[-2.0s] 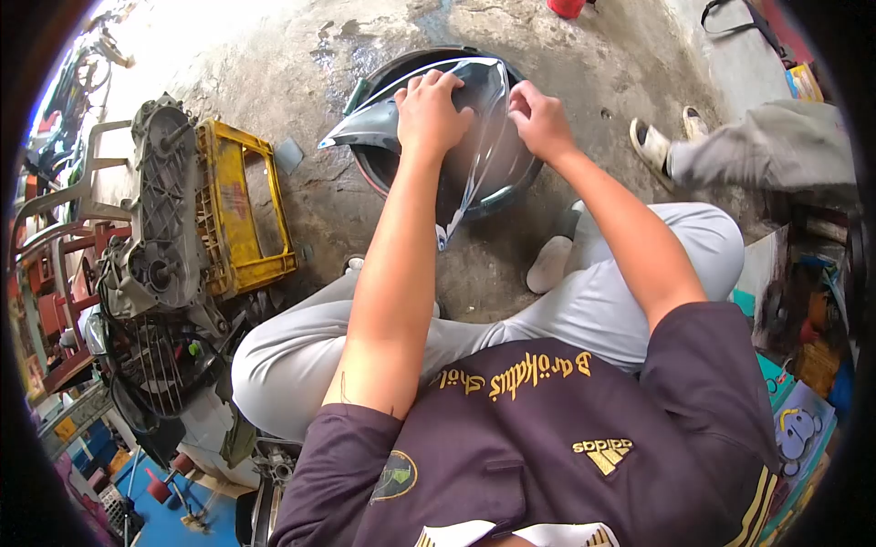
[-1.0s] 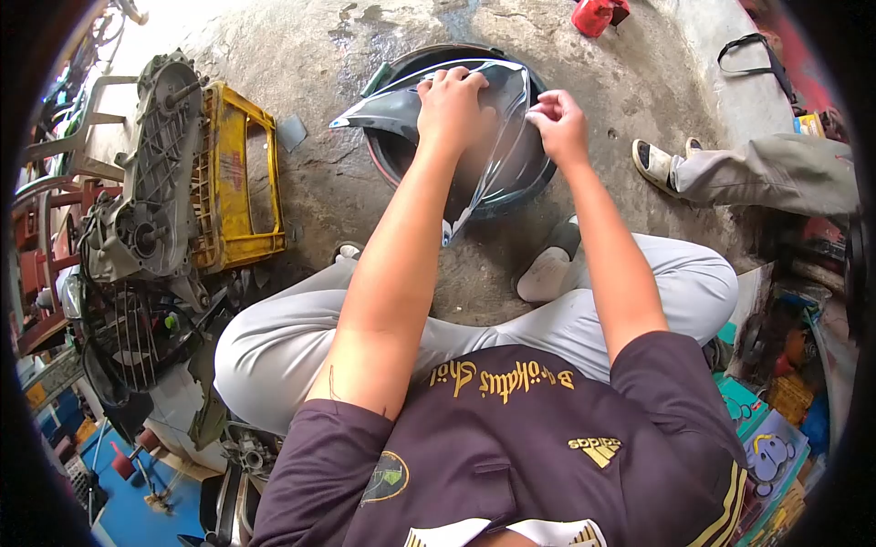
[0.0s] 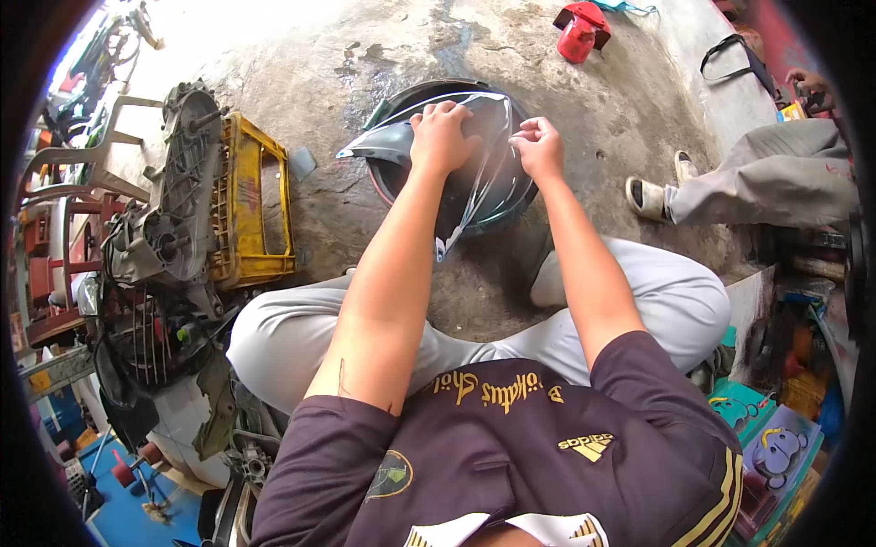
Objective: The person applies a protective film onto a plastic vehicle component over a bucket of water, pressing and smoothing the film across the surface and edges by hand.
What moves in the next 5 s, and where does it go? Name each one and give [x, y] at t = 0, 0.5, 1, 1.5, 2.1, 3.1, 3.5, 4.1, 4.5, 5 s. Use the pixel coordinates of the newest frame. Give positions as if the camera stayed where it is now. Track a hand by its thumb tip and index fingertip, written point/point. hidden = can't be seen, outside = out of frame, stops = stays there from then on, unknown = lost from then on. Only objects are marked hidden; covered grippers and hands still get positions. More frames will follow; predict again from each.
black V-shaped plastic fairing panel: [461, 172] [459, 169] [460, 166] [464, 164] [461, 167] [462, 168] [461, 169] [459, 169] [462, 166] [447, 161]
small dark piece of sandpaper: hidden hidden hidden hidden hidden hidden hidden hidden [534, 158] [532, 138]
left hand: [477, 142]/[467, 116] [478, 143]/[467, 115] [479, 142]/[468, 115] [478, 143]/[469, 115] [478, 140]/[468, 113] [480, 141]/[469, 114] [480, 141]/[467, 114] [479, 141]/[467, 115] [477, 131]/[467, 116] [486, 171]/[470, 118]
right hand: [511, 141]/[517, 131] [508, 137]/[512, 126] [513, 138]/[519, 130] [511, 139]/[514, 131] [513, 146]/[515, 139] [515, 131]/[518, 122] [513, 129]/[512, 121] [508, 147]/[510, 138] [529, 161]/[538, 149] [527, 143]/[535, 133]

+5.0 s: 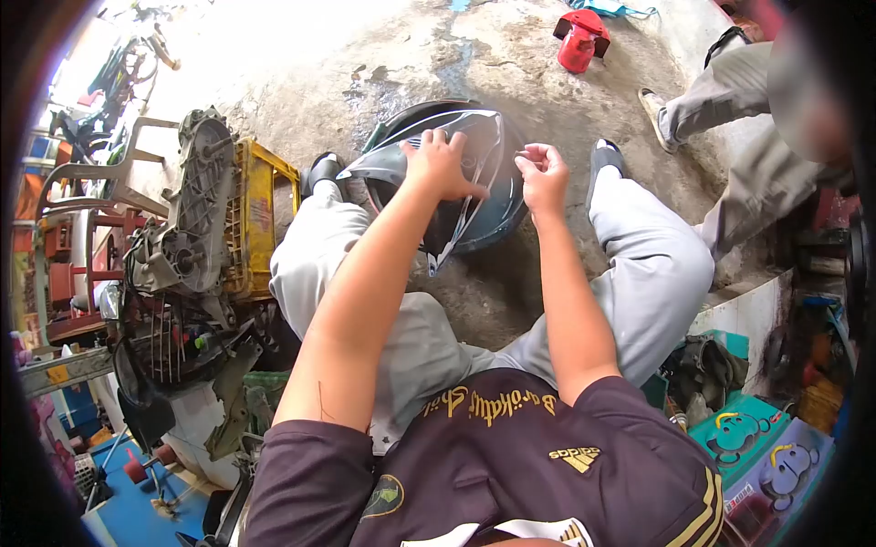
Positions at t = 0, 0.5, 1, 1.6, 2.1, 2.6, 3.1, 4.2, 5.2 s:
black V-shaped plastic fairing panel: [438, 181] [430, 200] [447, 181] [431, 195] [426, 187] [424, 196] [424, 196] [431, 189] [436, 178]
left hand: [476, 188]/[459, 137] [458, 198]/[456, 176] [478, 168]/[482, 158] [442, 185]/[425, 158] [428, 195]/[403, 168] [438, 186]/[411, 164] stops
right hand: [515, 158]/[523, 148] [521, 157]/[525, 153] [536, 158]/[540, 156] [528, 155]/[532, 150] [487, 161]/[479, 156] [495, 133]/[486, 130] [471, 175]/[465, 173] [506, 129]/[509, 123] [499, 101]/[493, 86]

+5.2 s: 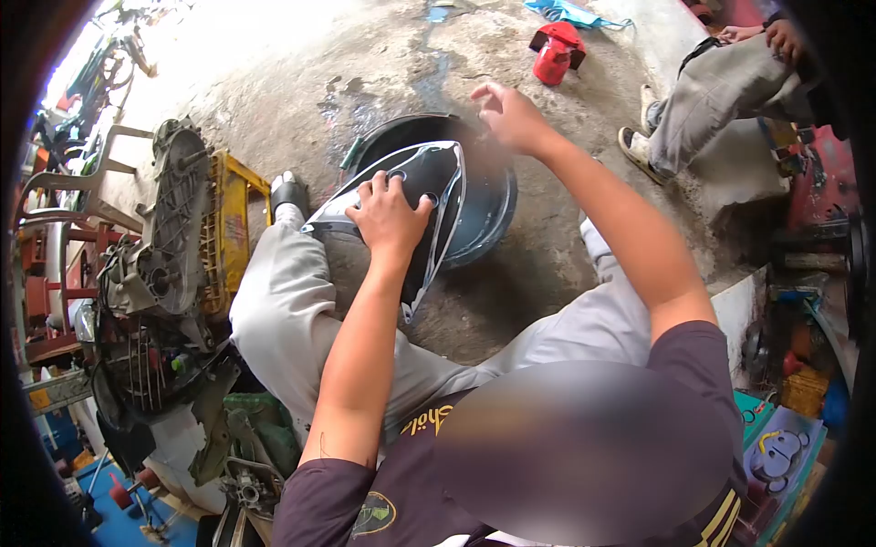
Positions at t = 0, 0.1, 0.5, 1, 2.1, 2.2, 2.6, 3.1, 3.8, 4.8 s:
black V-shaped plastic fairing panel: [418, 194] [420, 193] [433, 180] [440, 192] [429, 185] [431, 187] [434, 188] [432, 189] [431, 188] hidden
left hand: [424, 201]/[395, 178] [424, 197]/[396, 176] [448, 176]/[421, 154] [458, 179]/[429, 162] [472, 206]/[426, 149] [472, 205]/[426, 149] [471, 207]/[428, 150] [468, 207]/[436, 151] [468, 206]/[438, 146] unknown
right hand: [484, 116]/[477, 102] [498, 110]/[489, 95] [523, 166]/[520, 154] [504, 187]/[501, 178] [490, 182]/[491, 179] [490, 180]/[491, 175] [490, 184]/[487, 180] [492, 176]/[489, 174] stops

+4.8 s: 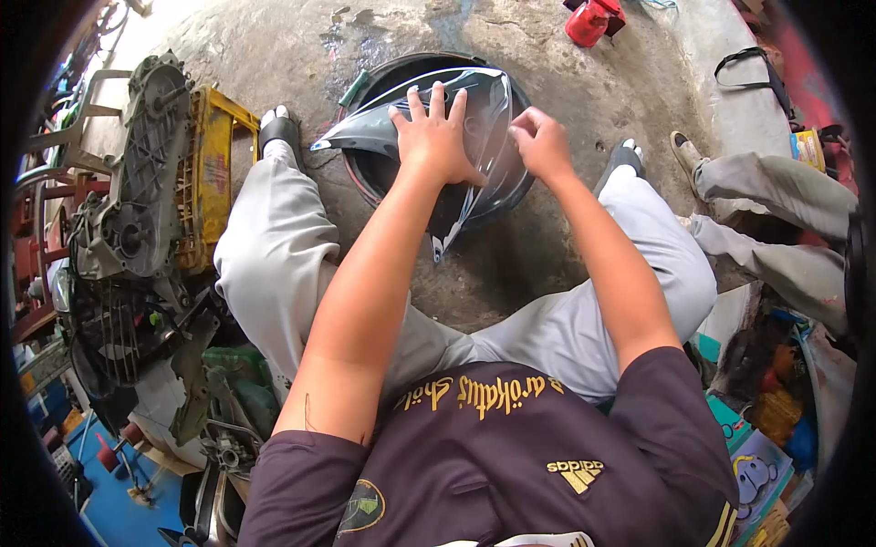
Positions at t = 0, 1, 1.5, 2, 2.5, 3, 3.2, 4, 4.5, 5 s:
black V-shaped plastic fairing panel: hidden [442, 140] [444, 146] [444, 147] [444, 147] [446, 156] [447, 154] [445, 159] [447, 151] [446, 167]
right hand: [513, 130]/[515, 128] [496, 141]/[498, 138] [487, 161]/[490, 161] [493, 142]/[495, 142] [497, 138]/[499, 136] [494, 154]/[497, 151] [486, 165]/[488, 162] [537, 160]/[537, 153] [546, 165]/[542, 160] [554, 166]/[548, 160]

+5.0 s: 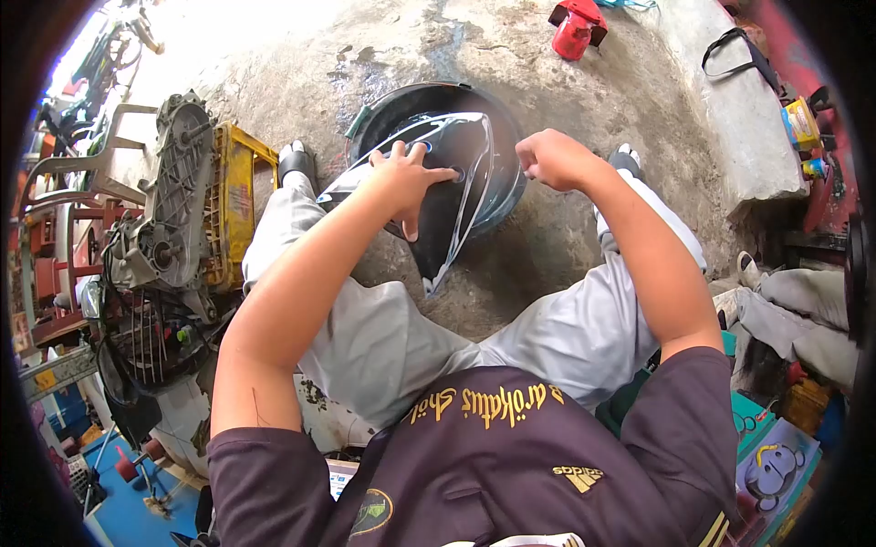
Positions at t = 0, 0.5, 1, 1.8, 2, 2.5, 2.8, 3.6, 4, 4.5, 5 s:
black V-shaped plastic fairing panel: [438, 183] [450, 192] [459, 195] [463, 212] [459, 217] [426, 168] [419, 176] [419, 194] [422, 176] [431, 167] [435, 154]
left hand: [404, 236]/[456, 172] [445, 197]/[453, 155] [455, 203]/[449, 153] [467, 208]/[454, 187] [466, 207]/[450, 188] [450, 163]/[439, 151] [443, 160]/[438, 150] [446, 183]/[444, 171] [448, 180]/[445, 162] [458, 172]/[459, 151] [462, 157]/[459, 136]

